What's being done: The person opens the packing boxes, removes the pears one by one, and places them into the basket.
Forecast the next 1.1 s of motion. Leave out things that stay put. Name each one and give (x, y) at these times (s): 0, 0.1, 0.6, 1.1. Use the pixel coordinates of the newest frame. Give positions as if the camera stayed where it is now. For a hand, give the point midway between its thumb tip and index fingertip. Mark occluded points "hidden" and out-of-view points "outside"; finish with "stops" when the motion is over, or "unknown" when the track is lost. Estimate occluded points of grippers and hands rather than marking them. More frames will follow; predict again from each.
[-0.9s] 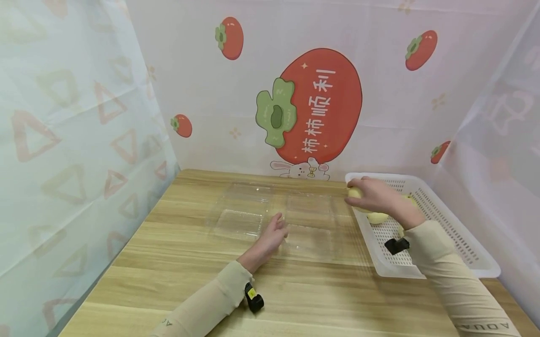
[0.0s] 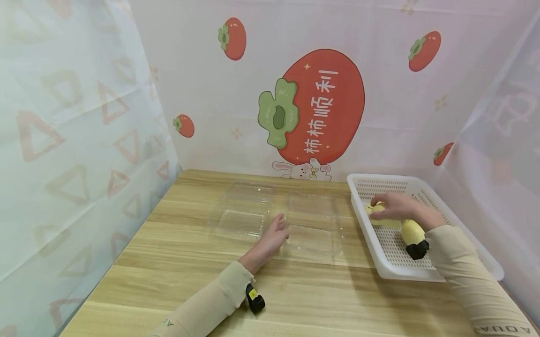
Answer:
yellow pear: (386, 215) (387, 217) (391, 228) (391, 233)
right hand: (367, 213) (367, 216) (371, 228) (370, 233)

